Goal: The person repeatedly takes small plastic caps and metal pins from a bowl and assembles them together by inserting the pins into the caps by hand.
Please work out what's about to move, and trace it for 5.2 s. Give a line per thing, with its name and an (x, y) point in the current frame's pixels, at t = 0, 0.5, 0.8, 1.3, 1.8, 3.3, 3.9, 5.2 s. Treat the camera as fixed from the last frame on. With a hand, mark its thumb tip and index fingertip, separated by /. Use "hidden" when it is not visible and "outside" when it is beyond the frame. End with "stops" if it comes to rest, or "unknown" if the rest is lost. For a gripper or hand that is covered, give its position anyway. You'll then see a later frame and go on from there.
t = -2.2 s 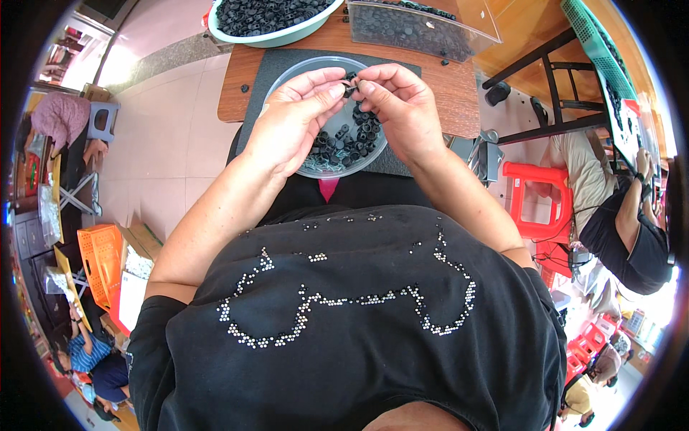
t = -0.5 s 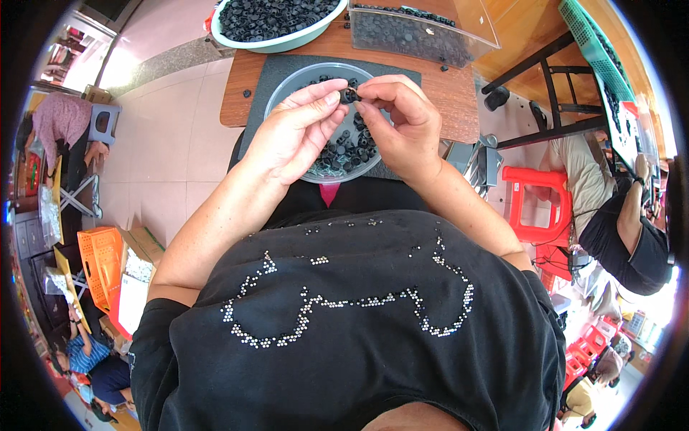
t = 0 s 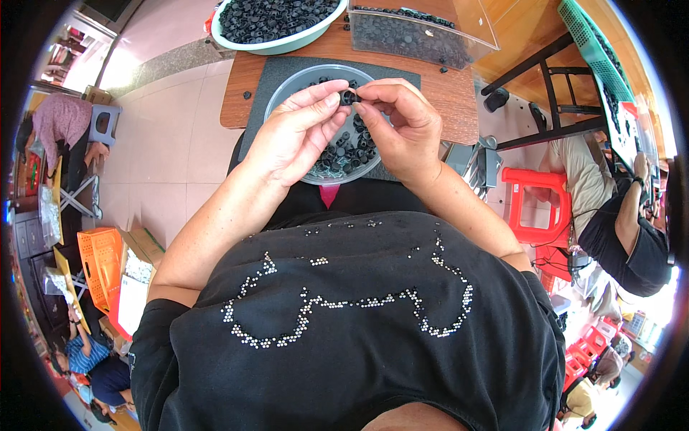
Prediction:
small black plastic cap with metal pin: (356, 98) (358, 97) (362, 95) (359, 99) (357, 98) (347, 108) hidden hidden
left hand: (332, 95)/(345, 83) (334, 93)/(346, 80) (331, 92)/(346, 80) (335, 95)/(348, 82) (341, 95)/(350, 80) (339, 119)/(348, 85) (309, 118)/(319, 103) (311, 103)/(317, 99)
right hand: (364, 107)/(366, 93) (365, 107)/(367, 92) (369, 104)/(373, 89) (365, 108)/(367, 93) (365, 109)/(369, 98) (351, 114)/(353, 105) (377, 78)/(377, 71) (351, 116)/(350, 112)

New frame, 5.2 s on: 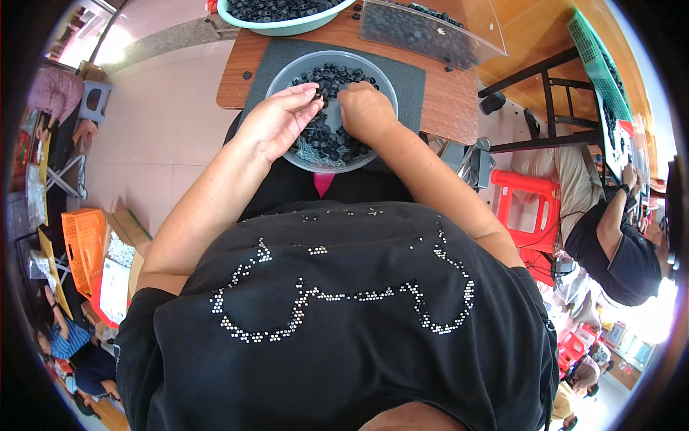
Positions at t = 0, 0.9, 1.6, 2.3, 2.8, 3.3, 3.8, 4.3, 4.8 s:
small black plastic cap: (318, 95) (321, 101) (322, 120) (323, 170) (335, 178) (338, 169) (342, 165) (337, 139) (341, 137)
small black plastic cap: hidden hidden (341, 97) (341, 144) (352, 150) (352, 144) (352, 138) (373, 131) (357, 142)
left hand: (314, 88)/(319, 84) (314, 91)/(322, 89) (332, 92)/(343, 92) (330, 135)/(344, 145) (343, 142)/(360, 150) (345, 137)/(361, 144) (344, 131)/(361, 134) (335, 135)/(355, 122) (340, 133)/(351, 121)
right hand: (351, 105)/(350, 101) (363, 119)/(359, 111) (350, 102)/(340, 88) (366, 139)/(365, 127) (369, 140)/(369, 136) (365, 150)/(362, 143) (361, 148)/(362, 130) (375, 139)/(380, 122) (362, 150)/(365, 134)

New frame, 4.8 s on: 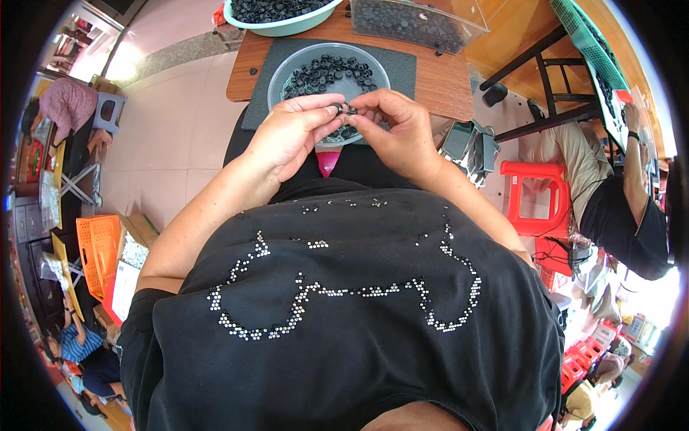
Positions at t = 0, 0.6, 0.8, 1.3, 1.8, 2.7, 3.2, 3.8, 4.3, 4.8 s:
small black plastic cap: (337, 109) (342, 109) (342, 108) (343, 106) (345, 107) (347, 103) (350, 100) (349, 102) (349, 109) (344, 111)
left hand: (336, 104)/(346, 96) (334, 101)/(351, 97) (332, 98)/(352, 97) (333, 97)/(351, 98) (335, 97)/(354, 96) (336, 94)/(351, 91) (349, 109)/(356, 86) (347, 113)/(353, 91) (346, 116)/(355, 100) (344, 121)/(354, 101)

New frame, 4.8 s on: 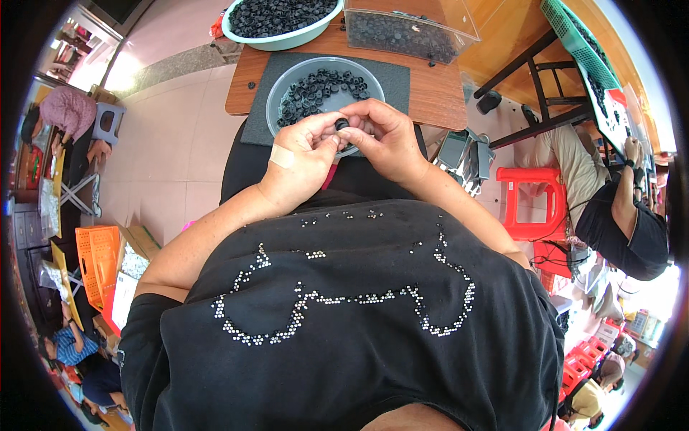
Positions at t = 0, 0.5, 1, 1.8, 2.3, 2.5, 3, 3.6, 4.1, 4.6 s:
small black plastic cap: hidden hidden hidden hidden (305, 111) (309, 117) (317, 112) (323, 111) (323, 117) (326, 118)
left hand: (342, 134)/(351, 114) (340, 133)/(350, 101) (301, 118)/(312, 103) (307, 98)/(316, 96) (302, 108)/(308, 102) (306, 113)/(312, 107) (310, 107)/(319, 104) (315, 104)/(324, 105) (318, 110)/(328, 110) (319, 115)/(334, 110)
right hand: (347, 132)/(347, 112) (352, 127)/(355, 110) (406, 18)/(410, 11) (340, 112)/(335, 105) (348, 134)/(345, 128) (350, 138)/(345, 131) (338, 105)/(343, 110) (336, 109)/(335, 106) (332, 113)/(333, 110) (327, 121)/(324, 110)

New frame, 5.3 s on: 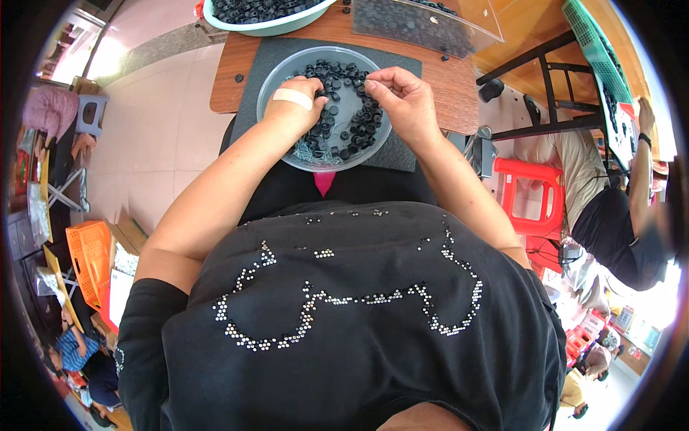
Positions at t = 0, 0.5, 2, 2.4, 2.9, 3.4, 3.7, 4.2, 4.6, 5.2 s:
small black plastic cap: (366, 82) (363, 82) (353, 94) (355, 93) (353, 96) (350, 98) (346, 101) (346, 102) stops
small black plastic cap: hidden (329, 87) (345, 92) (347, 90) (346, 95) (348, 97) (344, 101) (345, 102) stops
left hand: (327, 95)/(324, 86) (328, 85)/(330, 79) (336, 89)/(347, 76) (338, 91)/(348, 74) (336, 90)/(348, 78) (345, 98)/(358, 82) (346, 105)/(359, 88) (346, 107)/(362, 91) (346, 118)/(363, 92) (340, 117)/(356, 93)
right hand: (370, 84)/(372, 79) (366, 89)/(369, 76) (361, 100)/(364, 87) (362, 100)/(367, 88) (362, 102)/(367, 94) (354, 109)/(361, 89) (353, 106)/(348, 87) (351, 108)/(349, 93) (347, 114)/(346, 96) (346, 114)/(342, 84)

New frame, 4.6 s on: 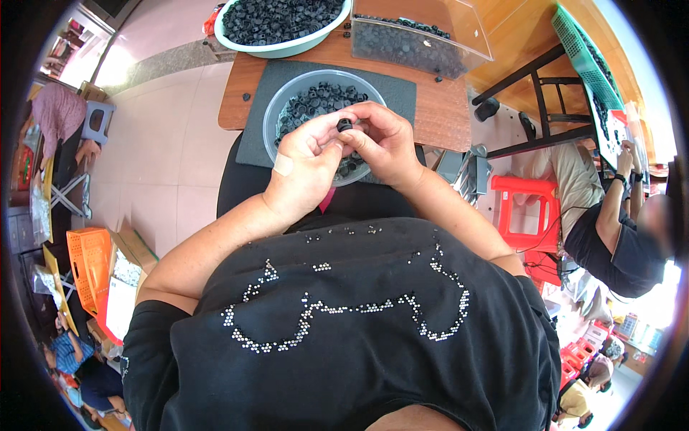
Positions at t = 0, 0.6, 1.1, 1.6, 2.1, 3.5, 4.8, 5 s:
left hand: (345, 137)/(361, 113) (340, 136)/(355, 114) (340, 136)/(354, 117) (341, 137)/(354, 119) (338, 137)/(356, 123) (329, 126)/(351, 122) (338, 125)/(351, 128) (338, 127)/(351, 130)
right hand: (346, 133)/(346, 116) (346, 133)/(342, 106) (348, 140)/(337, 108) (346, 141)/(339, 116) (344, 146)/(340, 114) (340, 141)/(339, 117) (344, 146)/(337, 123) (345, 147)/(338, 125)

